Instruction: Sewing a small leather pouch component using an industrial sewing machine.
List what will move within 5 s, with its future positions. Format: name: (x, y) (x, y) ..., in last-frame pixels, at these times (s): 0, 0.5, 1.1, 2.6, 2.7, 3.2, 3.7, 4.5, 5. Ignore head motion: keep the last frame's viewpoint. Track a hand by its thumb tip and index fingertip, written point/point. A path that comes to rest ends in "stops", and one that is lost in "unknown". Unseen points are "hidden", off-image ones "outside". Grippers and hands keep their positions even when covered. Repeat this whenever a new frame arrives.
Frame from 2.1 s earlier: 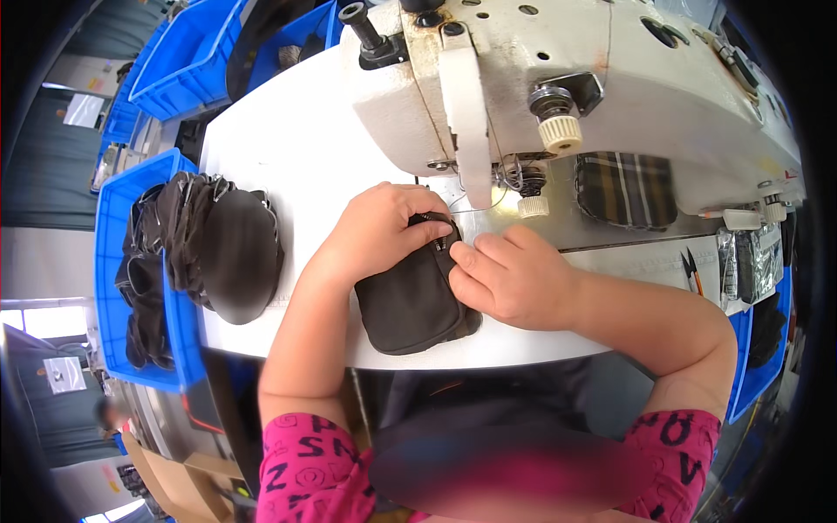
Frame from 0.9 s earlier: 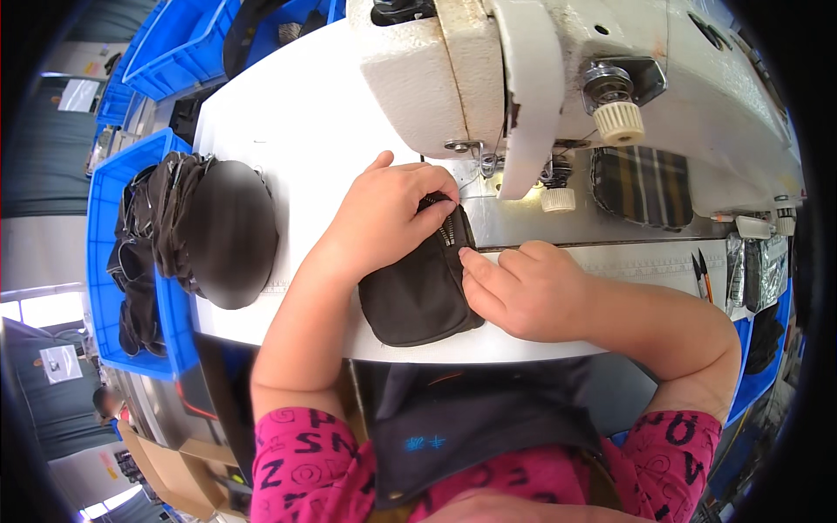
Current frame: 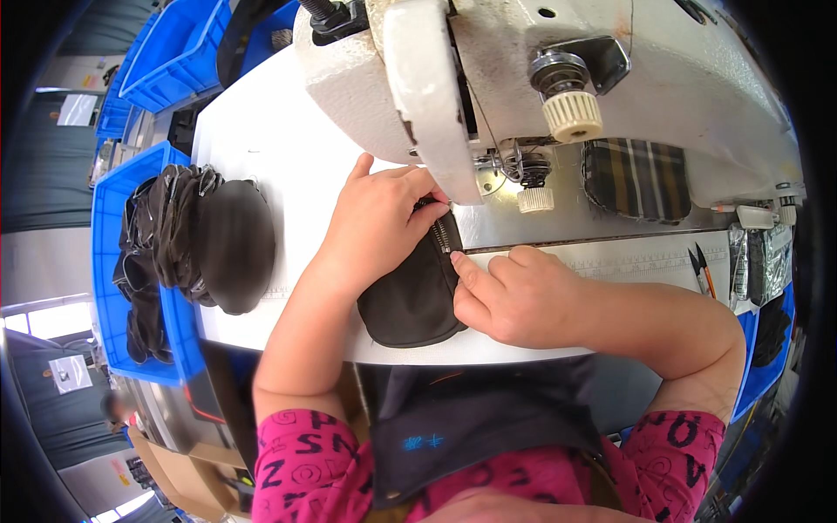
black zippered pouch panel with plaid lining: (411, 275) (411, 272) (422, 207) (424, 184) (423, 184) (419, 182) (415, 166) (416, 158) (413, 157)
left hand: (436, 207)/(430, 200) (437, 205)/(428, 194) (455, 137)/(460, 110) (462, 229)/(459, 186) (459, 225)/(458, 186) (454, 221)/(458, 189) (457, 194)/(453, 172) (447, 185)/(456, 159) (453, 181)/(449, 163)
right hand: (484, 294)/(485, 290) (485, 306)/(479, 292) (485, 251)/(501, 236) (491, 231)/(490, 183) (497, 234)/(493, 191) (508, 237)/(484, 209) (499, 219)/(489, 198) (488, 184)/(494, 182) (483, 187)/(491, 187)

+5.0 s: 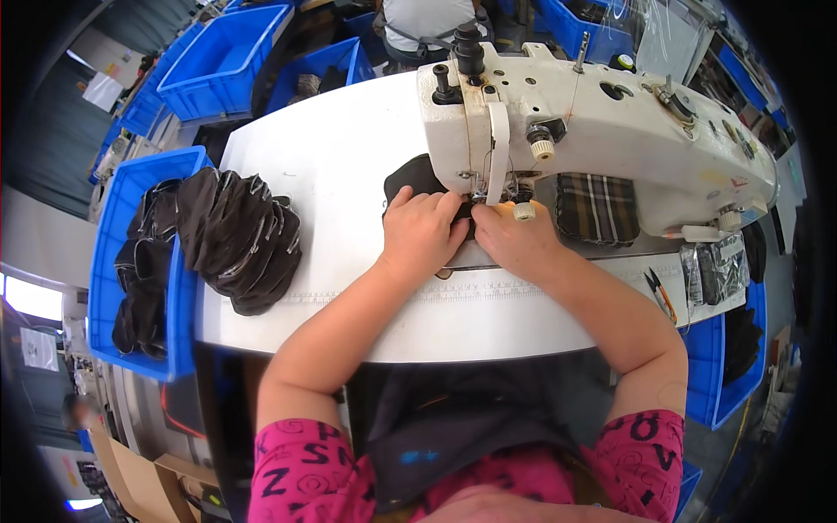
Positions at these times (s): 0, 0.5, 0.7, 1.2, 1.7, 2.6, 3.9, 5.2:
black zippered pouch panel with plaid lining: (429, 197) (431, 197) (430, 200) (432, 204) (429, 207) (424, 204) (418, 212) (421, 220)
left hand: (457, 220)/(456, 204) (465, 220)/(459, 205) (459, 221)/(464, 203) (454, 220)/(463, 209) (455, 231)/(460, 218) (458, 223)/(465, 211) (461, 219)/(461, 209) (450, 253)/(472, 219)
right hand: (480, 226)/(487, 225) (489, 220)/(485, 213) (490, 223)/(481, 212) (494, 261)/(478, 238) (496, 269)/(482, 245) (497, 260)/(477, 229) (496, 252)/(476, 226) (499, 265)/(486, 245)

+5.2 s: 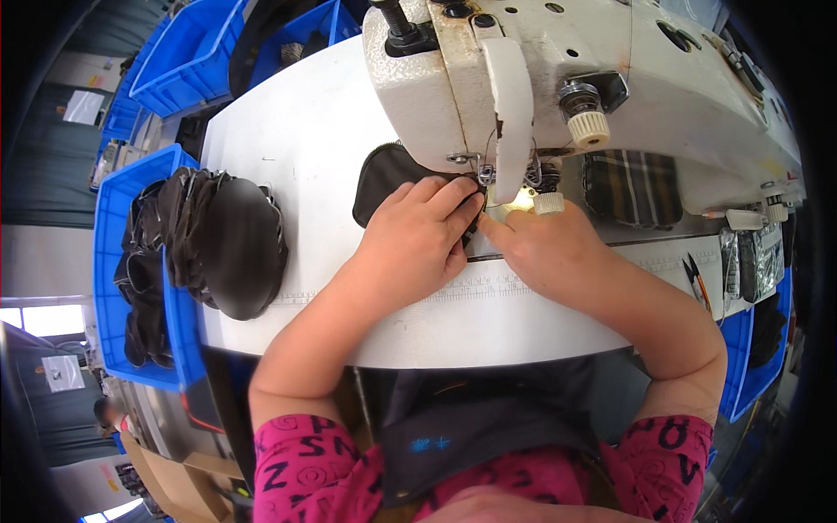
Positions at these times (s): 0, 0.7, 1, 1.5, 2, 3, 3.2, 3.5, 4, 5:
black zippered pouch panel with plaid lining: (418, 199) (421, 210) (423, 215) (429, 212) (424, 213) (424, 207) (423, 197) (423, 186) stops
left hand: (456, 237)/(479, 195) (471, 222)/(473, 187) (472, 216)/(472, 185) (458, 263)/(477, 196) (465, 224)/(474, 200) (460, 238)/(478, 212) (460, 226)/(476, 199) (464, 222)/(459, 197) (464, 202)/(452, 189) (462, 191)/(460, 175)
right hand: (516, 246)/(499, 223) (516, 240)/(502, 222) (519, 239)/(503, 221) (522, 224)/(497, 205) (501, 277)/(484, 238) (501, 263)/(493, 239) (503, 252)/(491, 224) (512, 248)/(492, 216) (498, 199)/(502, 189) (496, 194)/(500, 186)

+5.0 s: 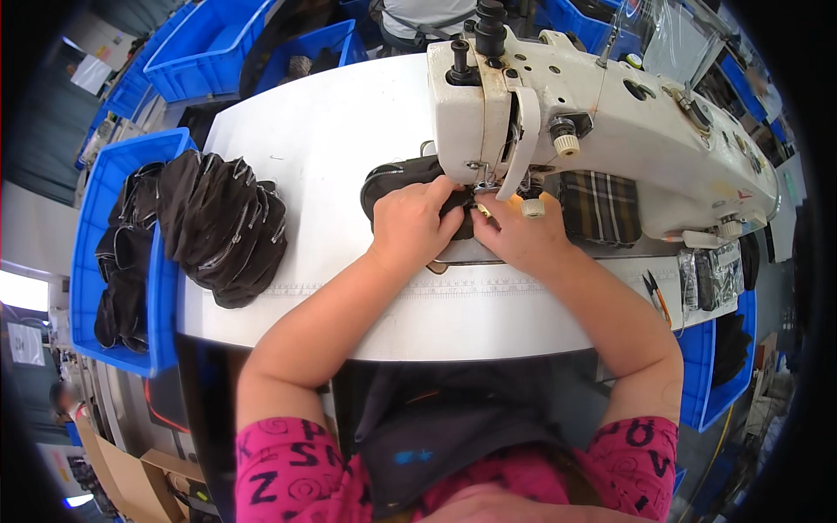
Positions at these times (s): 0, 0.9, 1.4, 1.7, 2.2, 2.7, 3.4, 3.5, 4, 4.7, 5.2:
left hand: (453, 208)/(453, 193) (459, 211)/(467, 202) (455, 214)/(459, 207) (451, 226)/(459, 219) (447, 228)/(459, 221) (453, 218)/(462, 206) (454, 215)/(462, 206) (453, 216)/(461, 206) (454, 216)/(461, 203) (453, 210)/(456, 201) (453, 210)/(454, 195)
right hand: (482, 213)/(486, 206) (484, 219)/(481, 213) (487, 253)/(467, 233) (486, 263)/(468, 237) (487, 266)/(468, 240) (488, 247)/(469, 216) (509, 241)/(490, 214) (514, 243)/(503, 225) (494, 251)/(474, 221) (493, 249)/(466, 211) (494, 247)/(467, 213)

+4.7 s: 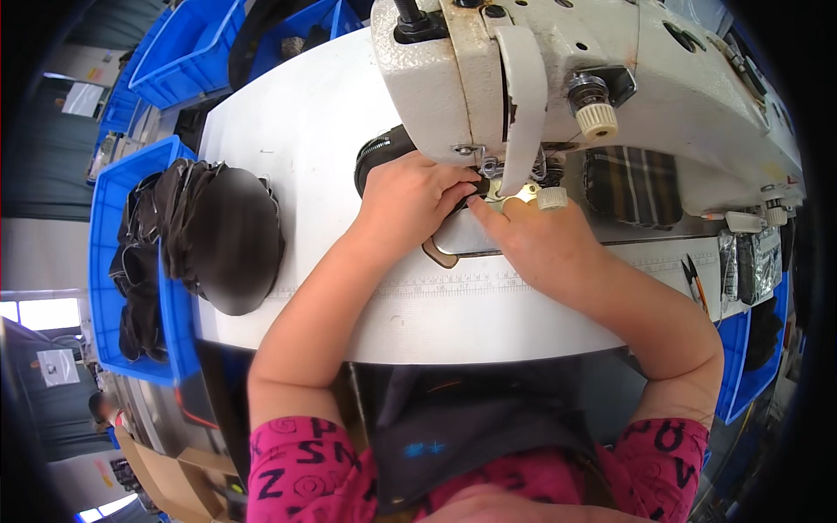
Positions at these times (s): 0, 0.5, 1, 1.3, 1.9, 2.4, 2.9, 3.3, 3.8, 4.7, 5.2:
black zippered pouch panel with plaid lining: (421, 173) (416, 179) (416, 204) (414, 201) (415, 202) (414, 197) (412, 190) (418, 199) (427, 207) (429, 211) (431, 215)
left hand: (463, 189)/(466, 179) (462, 190)/(462, 172) (461, 227)/(462, 196) (463, 234)/(464, 188) (449, 217)/(468, 197) (457, 225)/(477, 199) (464, 216)/(475, 193) (469, 218)/(474, 193) (480, 233)/(477, 189) (436, 193)/(454, 187) (443, 203)/(458, 192)
right hand: (512, 232)/(477, 190) (513, 228)/(479, 192) (516, 236)/(483, 199) (513, 235)/(476, 208) (500, 238)/(482, 215) (499, 242)/(487, 220) (503, 247)/(485, 214) (510, 244)/(489, 211) (518, 226)/(500, 205) (469, 259)/(456, 236) (472, 271)/(469, 257)

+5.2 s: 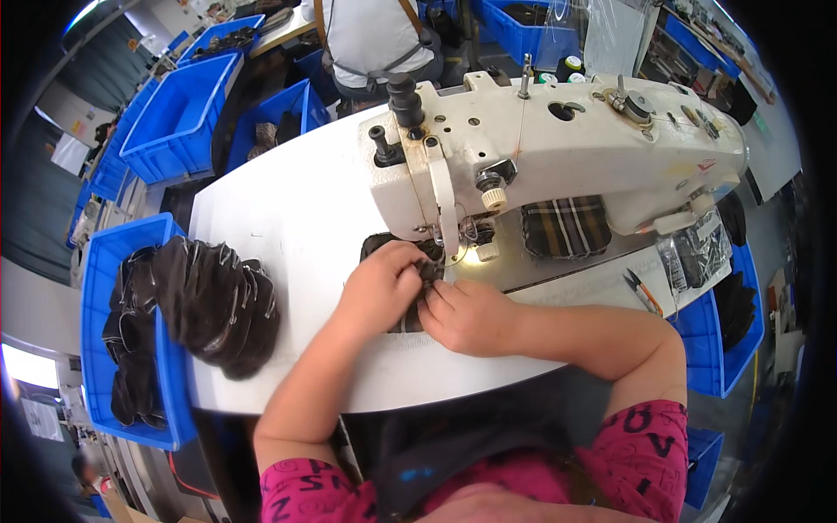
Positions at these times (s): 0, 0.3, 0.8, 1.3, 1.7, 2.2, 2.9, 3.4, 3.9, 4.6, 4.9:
left hand: (410, 270)/(421, 259) (420, 304)/(440, 271) (415, 301)/(438, 272) (428, 303)/(444, 271) (426, 294)/(443, 260) (425, 304)/(442, 278) (430, 295)/(443, 269) (426, 279)/(425, 259) (407, 268)/(410, 260) (417, 283)/(421, 268) (421, 285)/(434, 268)
right hand: (441, 323)/(437, 311) (448, 331)/(447, 315) (455, 333)/(448, 311) (465, 331)/(457, 312) (462, 322)/(452, 300) (464, 330)/(455, 304) (465, 325)/(454, 300) (462, 316)/(453, 295) stops

